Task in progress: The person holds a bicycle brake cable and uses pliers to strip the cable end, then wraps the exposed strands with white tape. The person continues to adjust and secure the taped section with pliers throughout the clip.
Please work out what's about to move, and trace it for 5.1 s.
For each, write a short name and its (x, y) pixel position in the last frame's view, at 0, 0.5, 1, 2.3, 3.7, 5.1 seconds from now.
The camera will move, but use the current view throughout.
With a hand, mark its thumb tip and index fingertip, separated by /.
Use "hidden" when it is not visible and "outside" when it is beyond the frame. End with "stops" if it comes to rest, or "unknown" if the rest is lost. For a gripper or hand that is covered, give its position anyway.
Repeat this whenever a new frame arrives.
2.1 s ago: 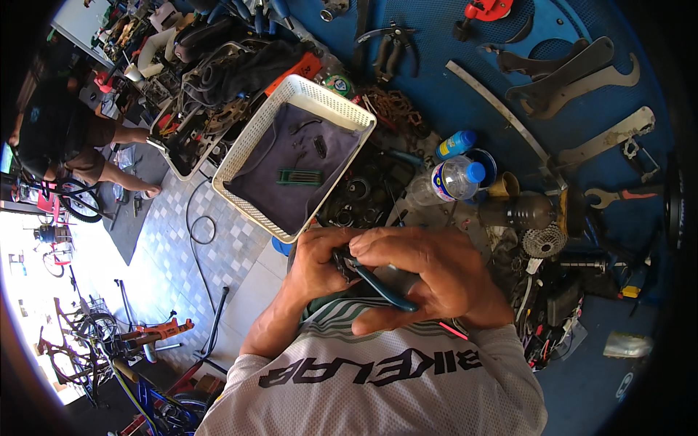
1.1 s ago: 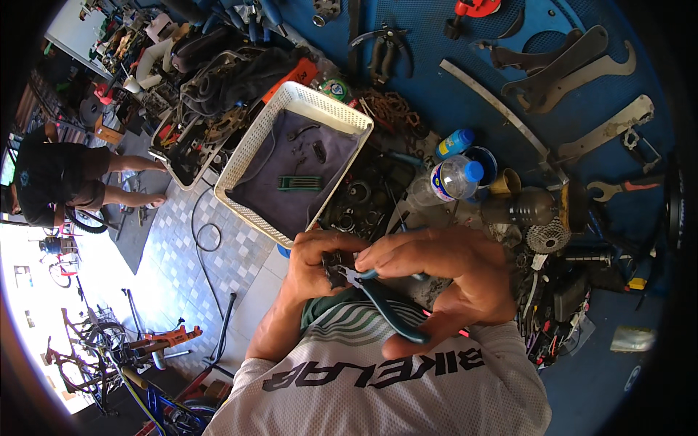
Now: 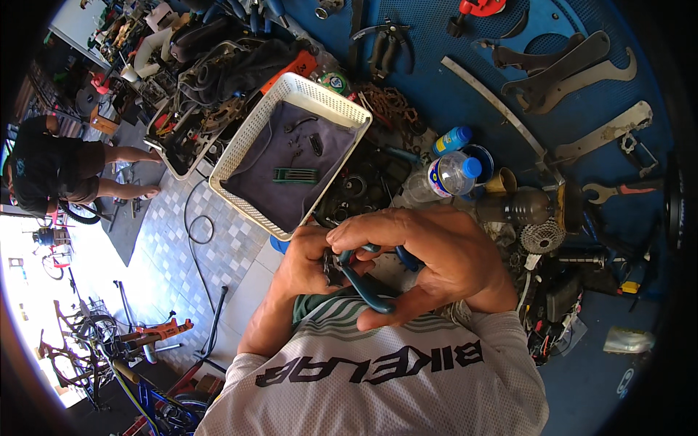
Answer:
teal-handled cutting pliers: (356, 274) (353, 275) (359, 279) (425, 258) hidden hidden
small black bicycle component: (332, 266) (331, 264) (332, 264) (314, 255) hidden (328, 268)
blue T-handle hex key: (408, 258) (408, 258) (408, 258) (408, 258) (371, 256) (376, 245)
left hand: (367, 268)/(364, 250) (365, 264)/(360, 246) (359, 269)/(359, 244) (348, 251)/(350, 241) (352, 273)/(348, 247) (352, 260)/(351, 243)
right hand: (357, 332)/(340, 240) (353, 326)/(348, 240) (359, 329)/(359, 248) (427, 255)/(426, 244) (356, 273)/(352, 246) (350, 266)/(355, 242)

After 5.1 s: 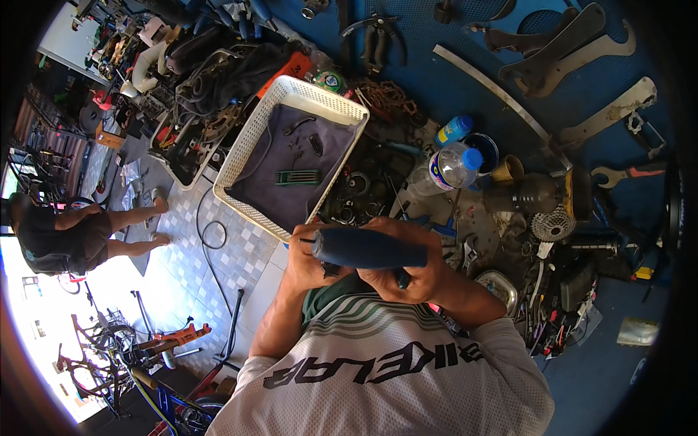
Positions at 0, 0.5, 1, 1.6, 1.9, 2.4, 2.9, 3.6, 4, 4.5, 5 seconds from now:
teal-handled cutting pliers: hidden hidden (413, 253) (413, 253) (413, 253) (413, 253) (413, 253) (414, 218) (383, 220) (381, 247) (351, 277)
small black bicycle component: (330, 269) (327, 263) (317, 259) (330, 269) (330, 267) (329, 267) (325, 260) (347, 248) (342, 246) (324, 255) (330, 257)
blue T-handle hex key: (369, 247) (381, 236) (433, 218) (377, 230) (368, 231) (371, 225) (416, 204) (398, 253) stops
left hand: (355, 260)/(352, 243) (357, 255)/(354, 245) (359, 253)/(356, 241) (360, 264)/(360, 248) (358, 265)/(356, 251) (360, 262)/(348, 256) (362, 255)/(363, 249) (382, 255)/(377, 218) (373, 245)/(362, 218) (366, 255)/(359, 220) (364, 261)/(351, 230)
right hand: (348, 268)/(350, 245) (364, 264)/(360, 243) (431, 237)/(435, 236) (348, 266)/(353, 241) (346, 265)/(349, 241) (346, 264)/(343, 242) (422, 238)/(425, 227) (446, 232)/(428, 159) (381, 279)/(384, 143) (404, 313)/(402, 181) (356, 332)/(360, 241)

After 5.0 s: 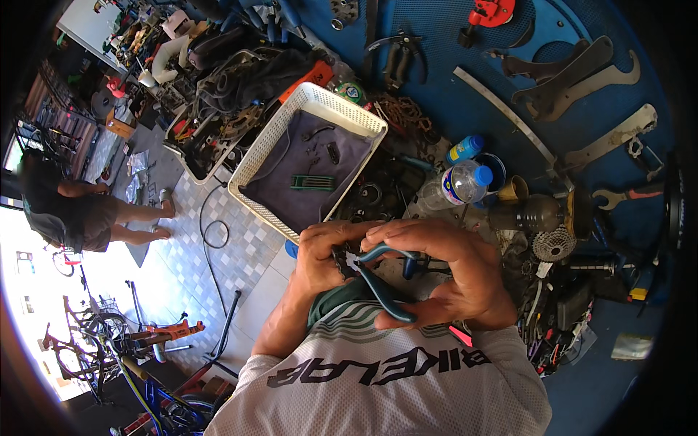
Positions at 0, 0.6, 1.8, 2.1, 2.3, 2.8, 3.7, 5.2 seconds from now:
teal-handled cutting pliers: (376, 272) (361, 273) (359, 286) (359, 286) (359, 288) (360, 288) (363, 285) (362, 280)
right hand: (373, 328)/(389, 238) (367, 317)/(369, 233) (358, 327)/(373, 262) (364, 326)/(366, 257) (360, 326)/(370, 263) (366, 328)/(361, 262) (361, 326)/(367, 255) (358, 318)/(368, 247)

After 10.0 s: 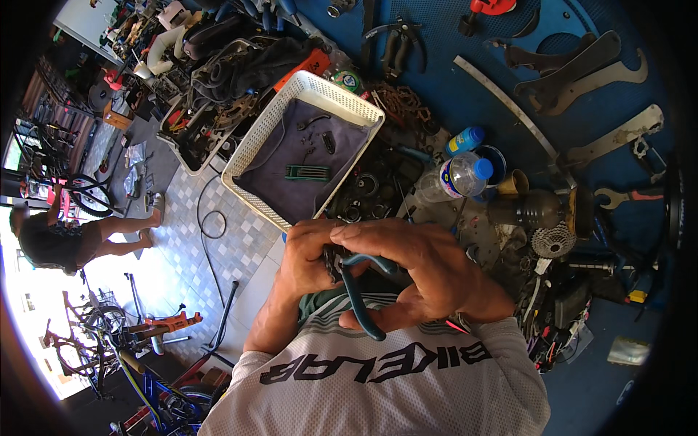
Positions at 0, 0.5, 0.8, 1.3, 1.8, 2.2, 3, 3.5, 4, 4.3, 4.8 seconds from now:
teal-handled cutting pliers: (356, 281) (366, 296) (363, 304) (363, 295) (363, 291) (362, 284) (368, 286) (369, 282) (376, 286) (387, 291) (366, 290)
right hand: (345, 325)/(351, 236) (353, 385)/(396, 270) (339, 385)/(384, 280) (346, 371)/(384, 270) (342, 364)/(389, 282) (332, 331)/(369, 258) (362, 324)/(351, 247) (366, 321)/(343, 244) (364, 334)/(372, 243) (373, 334)/(389, 253) (358, 328)/(364, 253)

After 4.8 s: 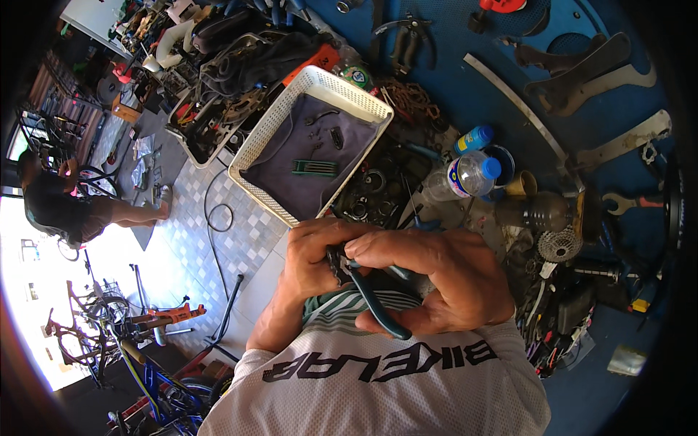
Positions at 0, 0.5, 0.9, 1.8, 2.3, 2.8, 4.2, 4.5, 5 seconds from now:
teal-handled cutting pliers: (368, 287) (365, 290) (365, 295) (368, 301) (371, 314) (368, 307) (373, 288) stops
right hand: (358, 325)/(366, 249) (361, 325)/(364, 260) (364, 329)/(369, 264) (366, 328)/(364, 271) (375, 315)/(355, 276) (368, 320)/(354, 275) (363, 328)/(369, 244) (364, 329)/(370, 243) (365, 325)/(367, 251)

